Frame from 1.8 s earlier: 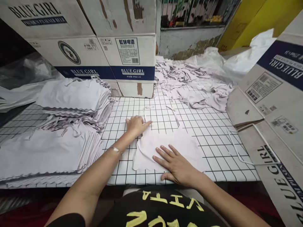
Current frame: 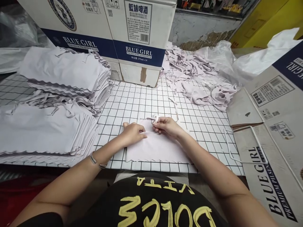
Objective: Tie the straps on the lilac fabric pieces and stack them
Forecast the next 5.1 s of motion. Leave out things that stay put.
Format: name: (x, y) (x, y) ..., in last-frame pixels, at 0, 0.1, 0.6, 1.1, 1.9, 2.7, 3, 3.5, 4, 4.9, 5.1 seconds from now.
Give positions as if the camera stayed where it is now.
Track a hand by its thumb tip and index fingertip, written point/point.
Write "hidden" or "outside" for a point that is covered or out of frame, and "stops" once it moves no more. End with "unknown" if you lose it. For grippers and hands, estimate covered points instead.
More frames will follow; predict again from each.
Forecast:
lilac fabric piece with straps: (156, 146) (156, 146) (154, 146) (155, 146) (158, 140) (161, 142) (158, 142) (162, 147) (163, 147) (162, 144) (160, 144)
left hand: (148, 136)/(145, 135) (149, 134)/(146, 136) (149, 136)/(144, 139) (150, 135)/(142, 140) (185, 166)/(192, 150) (188, 169)/(192, 152) (183, 127)/(195, 136) (188, 126)/(194, 124) (181, 121)/(186, 117) (167, 139)/(162, 138) (166, 136)/(164, 138)
right hand: (154, 125)/(156, 126) (151, 127)/(156, 128) (149, 131)/(155, 133) (146, 132)/(150, 134) (175, 93)/(176, 90) (194, 101)/(197, 99) (208, 156)/(204, 152) (190, 148)/(183, 146) (194, 151)/(195, 155) (177, 117)/(177, 117) (169, 124)/(170, 124)

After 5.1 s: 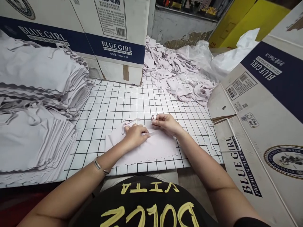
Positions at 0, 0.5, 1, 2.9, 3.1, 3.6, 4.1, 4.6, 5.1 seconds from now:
lilac fabric piece with straps: (144, 144) (144, 147) (144, 147) outside outside (21, 128) stops
lilac fabric piece with straps: hidden hidden hidden hidden hidden hidden (183, 86) (170, 119) (172, 122)
right hand: (152, 122)/(154, 122) (153, 130)/(154, 132) (152, 132)/(154, 133) (2, 65)/outside (13, 140)/(11, 140) (18, 170)/(30, 150) (180, 99)/(179, 100) (178, 129)/(179, 123) (173, 113)/(173, 114)

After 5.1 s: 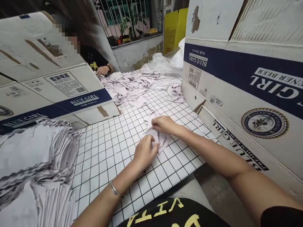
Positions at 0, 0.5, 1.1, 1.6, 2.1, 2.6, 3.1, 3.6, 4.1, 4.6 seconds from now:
lilac fabric piece with straps: (156, 136) (144, 114) (153, 128) (146, 131) (150, 130) (153, 127) (154, 126) (130, 119) (142, 136) (134, 136)
left hand: (160, 144)/(156, 143) (138, 118)/(141, 122) (156, 139)/(150, 140) (125, 135)/(129, 134) (137, 130)/(136, 125) (141, 127)/(140, 130) (127, 135)/(126, 139) (95, 123)/(99, 126) (137, 141)/(133, 137) (123, 122)/(125, 118)
right hand: (154, 126)/(155, 127) (137, 81)/(138, 77) (156, 118)/(157, 116) (164, 114)/(164, 111) (160, 114)/(161, 113) (144, 116)/(148, 112) (159, 96)/(158, 90) (157, 94)/(162, 95) (157, 140)/(160, 132) (140, 128)/(141, 122)

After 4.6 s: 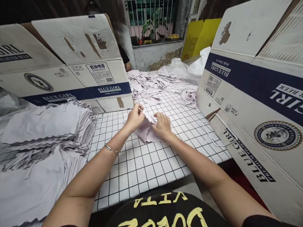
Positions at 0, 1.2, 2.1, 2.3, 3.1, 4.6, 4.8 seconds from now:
lilac fabric piece with straps: (147, 128) (150, 60) (154, 160) (157, 161) (168, 159) (166, 163) (166, 162)
left hand: (141, 114)/(143, 111) (111, 45)/(108, 53) (128, 174)/(130, 168) (134, 185)/(136, 171) (149, 133)/(145, 135) (156, 130)/(174, 122) (160, 128)/(174, 121)
right hand: (152, 123)/(154, 117) (190, 48)/(194, 53) (180, 172)/(185, 169) (190, 169)/(196, 174) (156, 179)/(151, 157) (162, 136)/(163, 133) (161, 137)/(165, 137)

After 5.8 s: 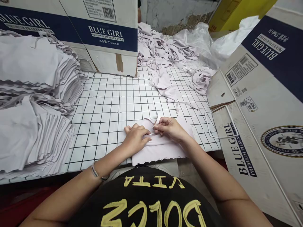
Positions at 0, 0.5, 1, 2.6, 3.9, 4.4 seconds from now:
lilac fabric piece with straps: (160, 142) (162, 142) (162, 143) (147, 141) stops
left hand: (151, 137)/(151, 137) (151, 136)/(149, 139) (152, 135)/(150, 139) (181, 133)/(186, 143) (161, 138)/(159, 135) (163, 136)/(159, 140)
right hand: (154, 128)/(157, 127) (149, 132)/(154, 133) (152, 133)/(155, 134) (188, 90)/(188, 89) (174, 129)/(176, 128) (162, 135)/(167, 129)

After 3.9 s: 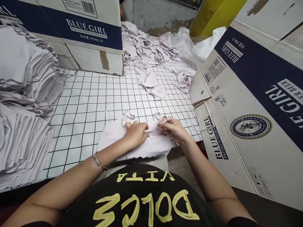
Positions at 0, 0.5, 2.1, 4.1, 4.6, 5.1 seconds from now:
lilac fabric piece with straps: (137, 140) (136, 140) outside hidden hidden hidden
lilac fabric piece with straps: (151, 83) (151, 83) hidden (177, 92) (181, 102) (176, 99)
lilac fabric piece with straps: hidden hidden hidden hidden (169, 91) (183, 83)
right hand: (160, 124)/(162, 123) (150, 130)/(154, 125) unknown

